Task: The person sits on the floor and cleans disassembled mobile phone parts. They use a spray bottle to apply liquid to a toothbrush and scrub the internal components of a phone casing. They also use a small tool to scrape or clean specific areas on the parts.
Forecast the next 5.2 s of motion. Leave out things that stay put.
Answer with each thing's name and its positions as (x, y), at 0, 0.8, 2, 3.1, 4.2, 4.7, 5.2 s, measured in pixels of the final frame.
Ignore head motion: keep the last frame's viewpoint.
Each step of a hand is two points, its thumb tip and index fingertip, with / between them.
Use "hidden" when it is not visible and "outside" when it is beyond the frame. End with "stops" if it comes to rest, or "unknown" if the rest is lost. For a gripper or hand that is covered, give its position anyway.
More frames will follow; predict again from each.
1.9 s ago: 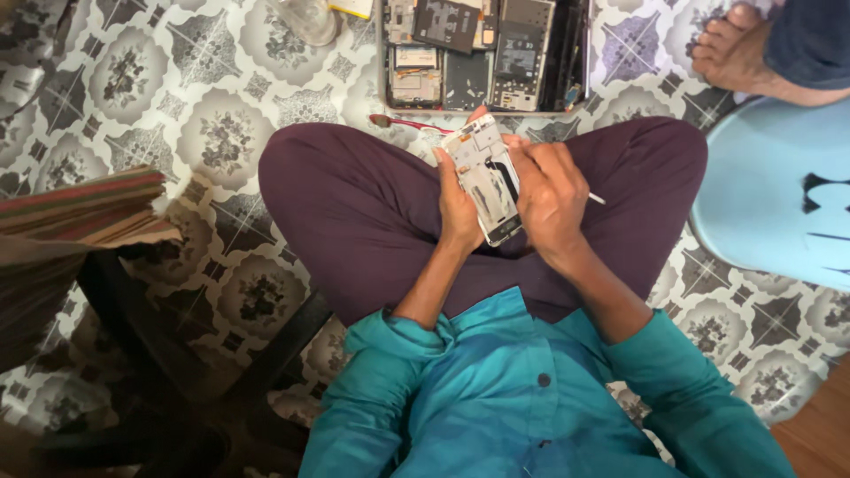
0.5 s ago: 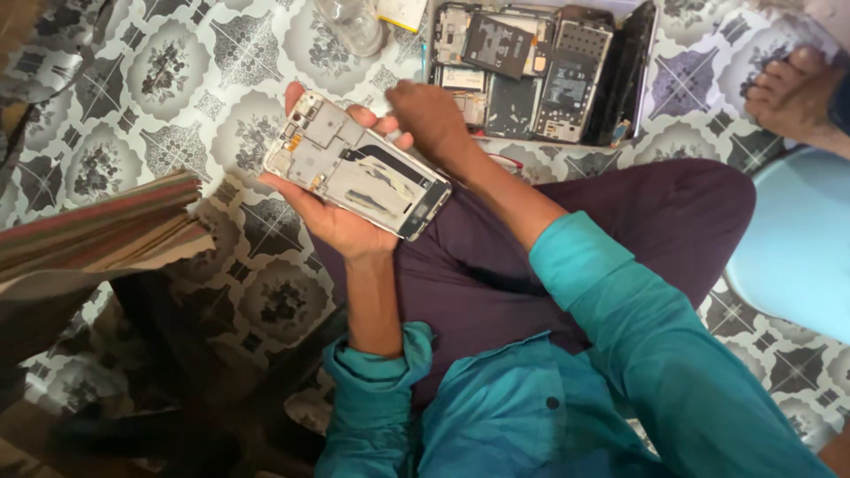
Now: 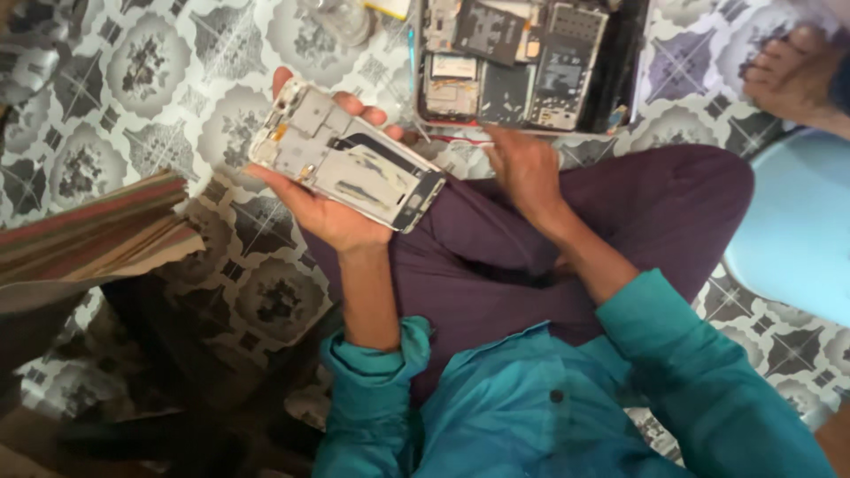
white phone frame: (348, 154) (390, 169) (529, 215) (491, 192) (511, 215) (522, 224) (523, 228)
pink toothbrush: (475, 142) (577, 214) (619, 242) (606, 295) (593, 289) (565, 307) (564, 293)
left hand: (251, 174)/(286, 85) (294, 180)/(359, 101) (479, 185)/(550, 170) (430, 189)/(491, 137) (453, 200)/(517, 154) (473, 208)/(538, 167) (481, 210)/(545, 180)
right hand: (481, 154)/(485, 136) (591, 222)/(590, 223) (609, 271)/(606, 254) (597, 320)/(595, 313) (601, 309)/(600, 282) (581, 301)/(578, 281) (579, 299)/(578, 277)

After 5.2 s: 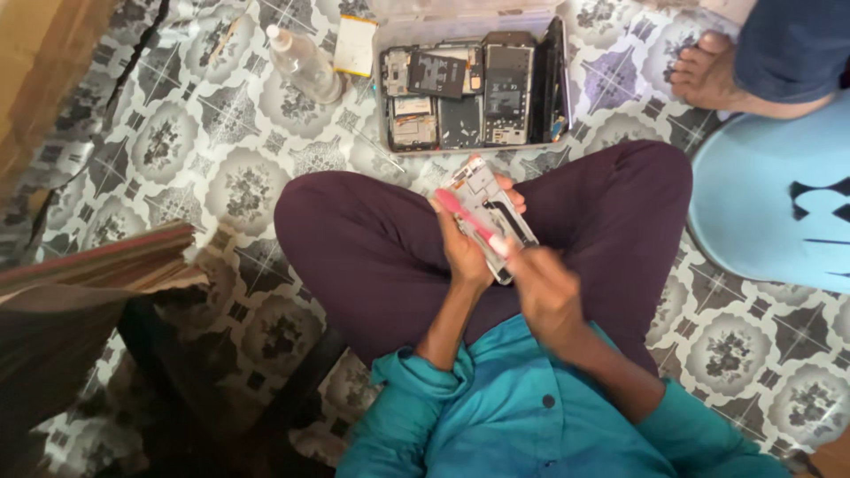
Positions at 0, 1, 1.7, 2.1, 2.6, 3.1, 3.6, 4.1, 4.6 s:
white phone frame: (483, 219) (457, 200) (427, 192) (439, 197) (311, 132) (289, 140) (312, 132) stops
pink toothbrush: (479, 227) (534, 240) (509, 272) (491, 276) (553, 169) (557, 159) (581, 153) (565, 96) (504, 75)
left hand: (436, 200)/(485, 168) (393, 192)/(441, 143) (362, 204)/(400, 147) (367, 200)/(412, 142) (278, 118)/(276, 91) (249, 133)/(255, 125) (243, 119)/(243, 121) (428, 72)/(431, 59) (458, 102)/(450, 91)
right hand: (521, 257)/(516, 236) (564, 280)/(558, 259) (546, 293)/(540, 283) (529, 286)/(527, 280) (572, 198)/(573, 179) (571, 188)/(572, 169) (582, 188)/(587, 169) (570, 122)/(567, 117) (489, 109)/(523, 95)

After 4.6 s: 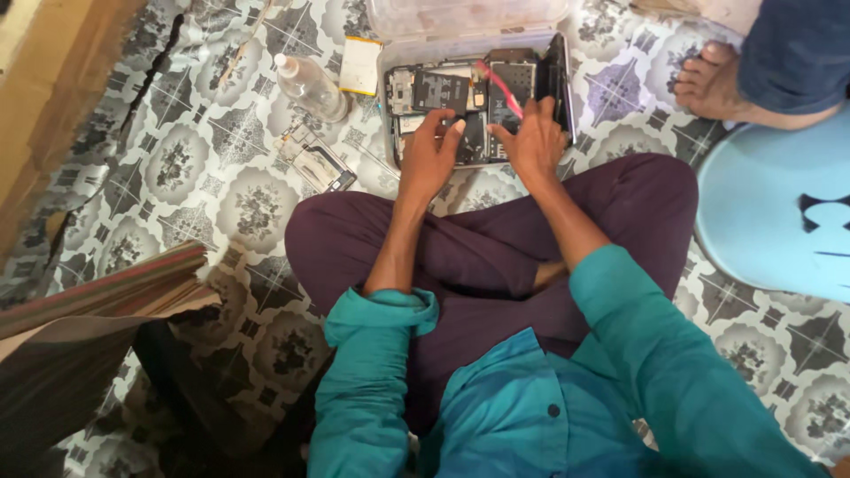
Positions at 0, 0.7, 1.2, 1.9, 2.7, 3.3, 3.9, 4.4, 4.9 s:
pink toothbrush: (506, 92) (608, 82) (616, 80) (588, 86) (466, 186) (448, 197) stops
thin metal scraping tool: (382, 170) (382, 170) (382, 170) hidden hidden (386, 171) (434, 192) (529, 185) (525, 183)
dark perforated phone panel: (511, 100) (511, 100) (528, 90) (403, 113) (303, 112) (254, 120) (261, 132) (522, 244) (523, 252)
black phone battery: (506, 116) (561, 109) (560, 108) (544, 112) (543, 123) stops
left hand: (459, 125)/(452, 113) (490, 135)/(474, 129) (497, 121)/(485, 128) (387, 144)/(377, 117) (267, 149)/(302, 102) (233, 183)/(254, 119) (232, 179)/(257, 115) (426, 152)/(495, 160) (454, 163)/(507, 178)
right hand: (491, 128)/(526, 113) (573, 111)/(573, 116) (576, 114)/(574, 118) (561, 119)/(562, 115) (484, 203)/(482, 189) (408, 184)/(409, 175) (465, 188)/(462, 191) (531, 179)/(530, 173) (527, 186)/(519, 167)

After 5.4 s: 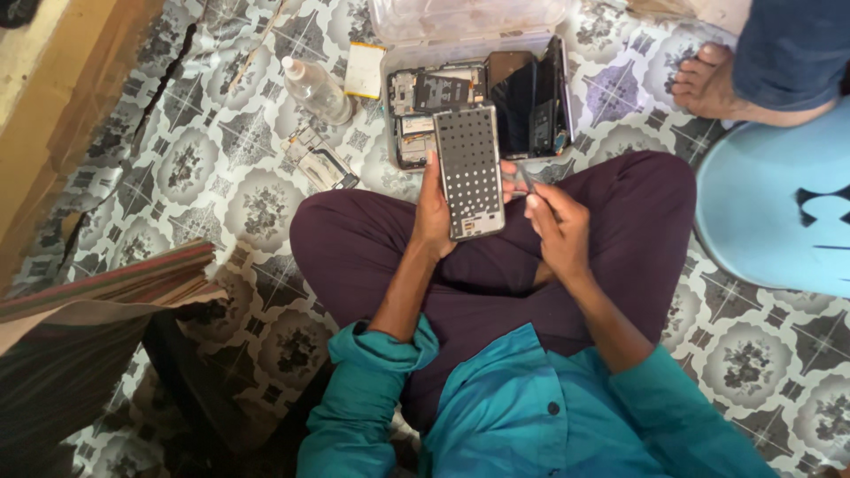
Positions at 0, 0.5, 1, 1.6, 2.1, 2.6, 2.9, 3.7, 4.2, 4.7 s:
thin metal scraping tool: (529, 186) (503, 200) (486, 157) (538, 153) (512, 221) (507, 197) (501, 159) (510, 205) (489, 175) (485, 208)
dark perforated phone panel: (470, 173) (499, 180) (492, 183) (494, 184) (484, 180) (502, 187) (507, 193) (500, 186) (497, 184) (490, 181)
left hand: (427, 152)/(498, 159) (463, 173)/(513, 171) (461, 171)/(507, 173) (454, 174)/(516, 172) (444, 171)/(512, 170) (467, 181)/(514, 182) (473, 189)/(507, 180) (464, 182)/(514, 182) (460, 178)/(506, 179) (452, 173)/(511, 173)
right hand: (531, 200)/(525, 185) (512, 209)/(506, 192) (499, 173)/(491, 152) (541, 145)/(538, 143) (537, 231)/(532, 217) (520, 206)/(512, 191) (511, 166)/(507, 157) (508, 214)/(498, 195) (501, 184)/(494, 170) (502, 221)/(488, 199)

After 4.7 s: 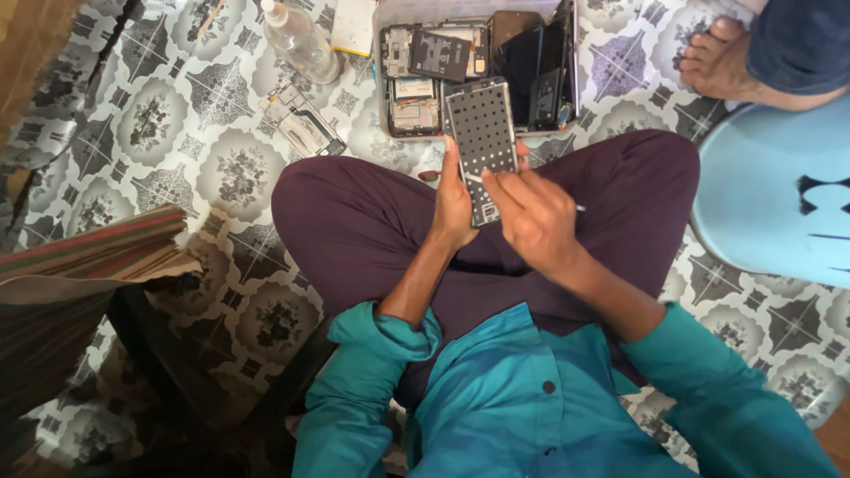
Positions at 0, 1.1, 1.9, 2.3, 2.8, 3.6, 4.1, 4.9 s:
thin metal scraping tool: (482, 181) (512, 237) (515, 220) (509, 227) (534, 198) (604, 218) (602, 216) (587, 179)
dark perforated phone panel: (485, 150) (476, 152) (461, 147) (458, 148) (462, 147) (483, 160) (479, 158) (500, 170)
left hand: (445, 140)/(508, 142) (435, 141)/(503, 134) (420, 149)/(483, 131) (422, 151)/(480, 132) (423, 150)/(488, 131) (447, 161)/(501, 148) (444, 158)/(495, 146) (464, 167)/(503, 157)
right hand: (500, 195)/(486, 170) (511, 248)/(493, 219) (516, 232)/(504, 209) (512, 242)/(500, 214) (540, 211)/(530, 191) (534, 187)/(530, 160) (528, 174)/(522, 147) (519, 142)/(511, 111)

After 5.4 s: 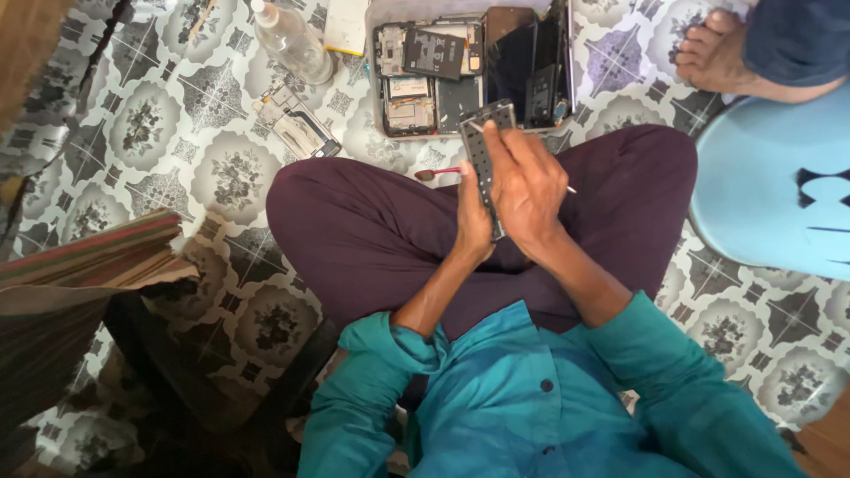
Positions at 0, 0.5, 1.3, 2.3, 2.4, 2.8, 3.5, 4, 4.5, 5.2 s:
thin metal scraping tool: (570, 189) (580, 183) (534, 116) (612, 213) (617, 209) (617, 192) (610, 219) (597, 248) (503, 236) (573, 225)
dark perforated phone panel: (486, 169) (493, 168) (500, 170) (490, 164) (491, 166) (488, 162) (478, 154) (465, 148) (462, 149) (471, 152)
left hand: (460, 166)/(497, 157) (461, 166)/(499, 161) (464, 168)/(507, 162) (456, 160)/(510, 153) (452, 164)/(506, 155) (449, 158)/(508, 148) (436, 154)/(496, 137) (427, 153)/(485, 130) (422, 156)/(485, 131) (432, 157)/(501, 139)
right hand: (493, 154)/(490, 119) (507, 146)/(500, 117) (532, 132)/(535, 104) (541, 184)/(531, 150) (538, 184)/(528, 154) (537, 162)/(527, 131) (534, 209)/(522, 168) (524, 239)/(512, 204) (507, 251)/(492, 221) (495, 224)/(481, 191)

